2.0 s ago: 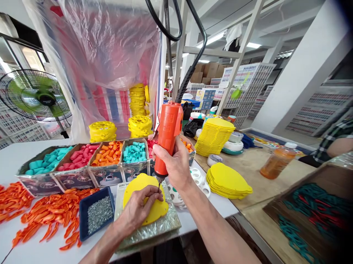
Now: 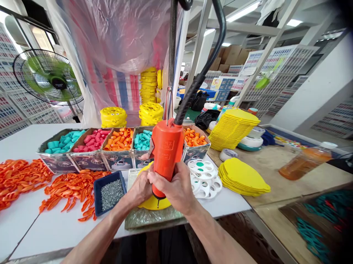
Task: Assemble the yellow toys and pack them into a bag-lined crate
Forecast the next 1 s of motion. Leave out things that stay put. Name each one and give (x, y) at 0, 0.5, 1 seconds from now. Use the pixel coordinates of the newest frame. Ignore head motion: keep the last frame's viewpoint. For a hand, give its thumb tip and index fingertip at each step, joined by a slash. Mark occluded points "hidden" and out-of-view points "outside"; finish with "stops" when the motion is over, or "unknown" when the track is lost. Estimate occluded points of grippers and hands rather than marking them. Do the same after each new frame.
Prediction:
right hand: (144, 177)/(147, 162) (146, 177)/(150, 165) (150, 171)/(153, 157)

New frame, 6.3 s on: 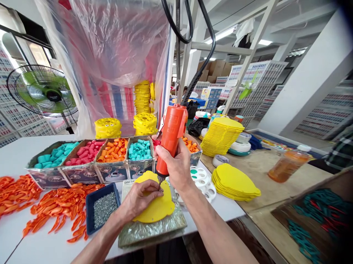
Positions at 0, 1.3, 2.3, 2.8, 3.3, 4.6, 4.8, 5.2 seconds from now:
orange electric screwdriver: (171, 139) (158, 150) (125, 164) (127, 167) (148, 142) (168, 140) (168, 140) (170, 135)
yellow duck toy with colored buttons: (154, 199) hidden hidden hidden (148, 203) (151, 201) stops
right hand: (156, 148)/(159, 137) (142, 164)/(146, 151) (113, 186)/(120, 171) (127, 168)/(138, 161) (130, 159)/(137, 144) (154, 149)/(157, 137) (154, 149)/(156, 138) (154, 144)/(158, 134)

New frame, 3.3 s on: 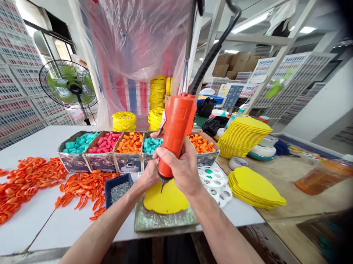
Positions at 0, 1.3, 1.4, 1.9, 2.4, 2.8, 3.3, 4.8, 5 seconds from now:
orange electric screwdriver: (175, 135) (195, 134) (194, 134) (196, 129) (192, 128) (193, 129) (190, 131) (149, 136) (149, 135)
left hand: (171, 164)/(169, 165) (166, 172)/(167, 174) (165, 172)/(167, 174) (170, 178)/(169, 179) (173, 185)/(170, 181) (174, 187)/(171, 182) (173, 188)/(168, 179) (159, 187)/(154, 180) (159, 187)/(154, 179)
right hand: (158, 149)/(163, 136) (180, 142)/(181, 131) (180, 142)/(181, 131) (181, 137)/(184, 127) (177, 136)/(182, 125) (178, 136)/(182, 125) (175, 137)/(178, 128) (139, 146)/(144, 138) (137, 147)/(143, 139)

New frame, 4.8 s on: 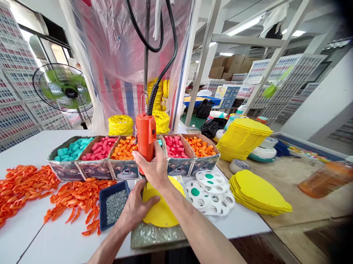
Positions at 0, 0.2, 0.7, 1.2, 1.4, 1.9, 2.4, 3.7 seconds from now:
orange electric screwdriver: (145, 142) (144, 141) (141, 143) (184, 128) (188, 129) (179, 119) (155, 103) (155, 103)
yellow duck toy with colored buttons: (162, 203) (162, 203) (161, 203) (166, 201) (165, 201) (139, 181) (133, 196) (150, 243)
left hand: (157, 196)/(152, 188) (157, 196)/(152, 188) (157, 196)/(153, 185) (175, 237)/(167, 187) (170, 226)/(168, 189) (134, 192)/(130, 185) (114, 204)/(117, 194) (139, 215)/(137, 212)
right hand: (133, 154)/(139, 144) (132, 155)/(138, 145) (131, 154)/(135, 142) (172, 137)/(176, 126) (176, 139)/(179, 131) (170, 140)/(173, 132) (162, 173)/(163, 161) (164, 231)/(160, 199)

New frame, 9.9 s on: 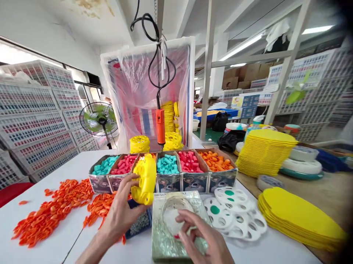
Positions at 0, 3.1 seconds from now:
yellow toy shell: (144, 180) (188, 253)
left hand: (146, 200)/(141, 186) (205, 240)/(211, 250)
right hand: (180, 230)/(177, 213) (191, 241)/(180, 234)

